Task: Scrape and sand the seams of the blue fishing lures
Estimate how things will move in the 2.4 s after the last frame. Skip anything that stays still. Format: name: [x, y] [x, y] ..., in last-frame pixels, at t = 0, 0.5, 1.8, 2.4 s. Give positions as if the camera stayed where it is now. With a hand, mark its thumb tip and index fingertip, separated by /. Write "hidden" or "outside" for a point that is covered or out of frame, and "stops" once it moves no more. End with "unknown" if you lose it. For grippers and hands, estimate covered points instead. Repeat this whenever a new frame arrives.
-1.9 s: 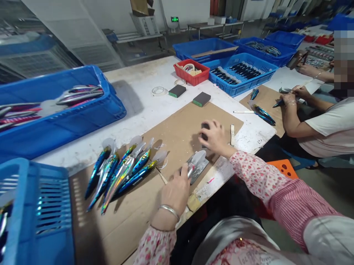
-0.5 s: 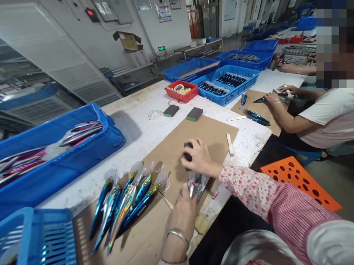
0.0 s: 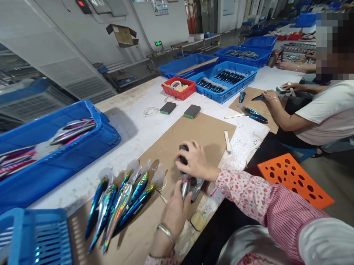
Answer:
dark sanding sponge: [184, 155] [185, 155] [191, 164] [199, 153]
right hand: [178, 164]/[177, 160] [178, 162]/[178, 158] [186, 169]/[186, 164] [193, 160]/[193, 156]

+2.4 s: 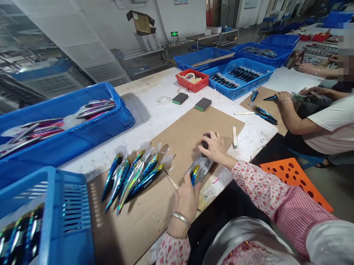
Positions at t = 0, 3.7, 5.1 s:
dark sanding sponge: [206, 142] [197, 155] [195, 152]
right hand: [200, 148]/[200, 145] [192, 159]/[192, 154] [188, 164]/[188, 156]

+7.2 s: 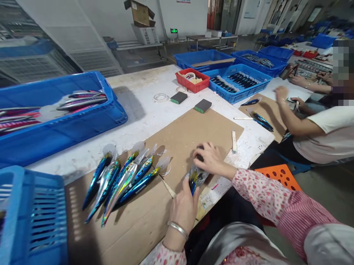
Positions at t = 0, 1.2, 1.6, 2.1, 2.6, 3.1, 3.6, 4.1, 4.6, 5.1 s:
blue fishing lure: [192, 184] [192, 184] [191, 186] [189, 188] [185, 186] [184, 188] stops
dark sanding sponge: [200, 153] [199, 151] [198, 161] [208, 139] [196, 151] [184, 158] [196, 154] [182, 158] [190, 156] [193, 154]
left hand: [194, 187]/[187, 178] [194, 187]/[187, 178] [194, 186]/[186, 178] [192, 188]/[186, 180] [184, 189]/[181, 184] [182, 191]/[180, 185] [183, 192]/[180, 186] [182, 191]/[180, 187] stops
right hand: [195, 155]/[195, 153] [195, 158]/[194, 157] [194, 160]/[193, 158] [202, 143]/[201, 142] [191, 160]/[191, 156] [187, 162]/[186, 161] stops

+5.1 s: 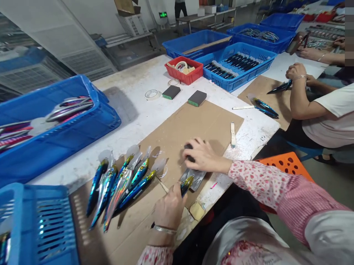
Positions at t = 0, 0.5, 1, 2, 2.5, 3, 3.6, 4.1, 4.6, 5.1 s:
blue fishing lure: [184, 188] [182, 190] [182, 188] [191, 186] [191, 189] [191, 187] [190, 187] [187, 185] [190, 186] [191, 186]
dark sanding sponge: [190, 154] [174, 164] [180, 151] [192, 156] [191, 157] [190, 152] [199, 143] [215, 147] stops
flat cream scraper stick: [233, 134] [233, 134] [233, 134] [233, 134] [233, 134] [233, 134] [233, 134] [233, 134] [227, 134] [216, 143]
left hand: [181, 193]/[179, 188] [180, 193]/[177, 192] [182, 192]/[177, 188] [194, 188]/[186, 180] [194, 188]/[187, 181] [193, 188]/[187, 181] [193, 188]/[185, 180] [191, 186]/[184, 180] [193, 188]/[185, 181] [194, 188]/[186, 181]
right hand: [182, 165]/[182, 162] [177, 168]/[177, 165] [175, 159]/[175, 157] [188, 161]/[188, 159] [188, 159]/[188, 157] [188, 160]/[189, 159] [195, 147]/[195, 146] [228, 126]/[230, 125] [229, 135]/[223, 134] unknown

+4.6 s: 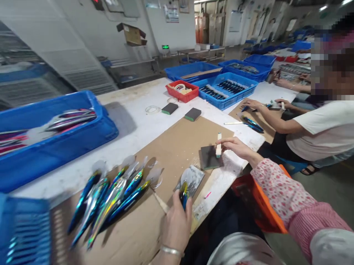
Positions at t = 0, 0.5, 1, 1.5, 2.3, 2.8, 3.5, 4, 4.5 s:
dark sanding sponge: [211, 157] [211, 157] [211, 157] [211, 157] [211, 157] [211, 157] [211, 157] [206, 160] [191, 169]
flat cream scraper stick: [219, 145] [209, 153] [198, 162] [196, 163] [197, 163] [197, 163] [216, 152] [226, 147] [226, 147]

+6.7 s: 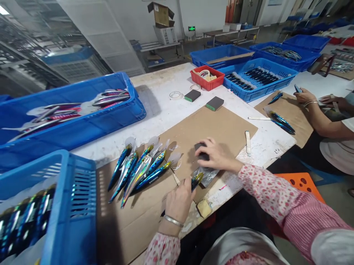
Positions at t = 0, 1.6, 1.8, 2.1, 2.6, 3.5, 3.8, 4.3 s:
dark sanding sponge: [202, 152] hidden [224, 146] [222, 144] [220, 145] [219, 147] [224, 149] [225, 149]
blue fishing lure: [152, 177] [152, 177] [152, 177] [152, 177] [161, 173] [183, 178] [183, 164] [186, 160]

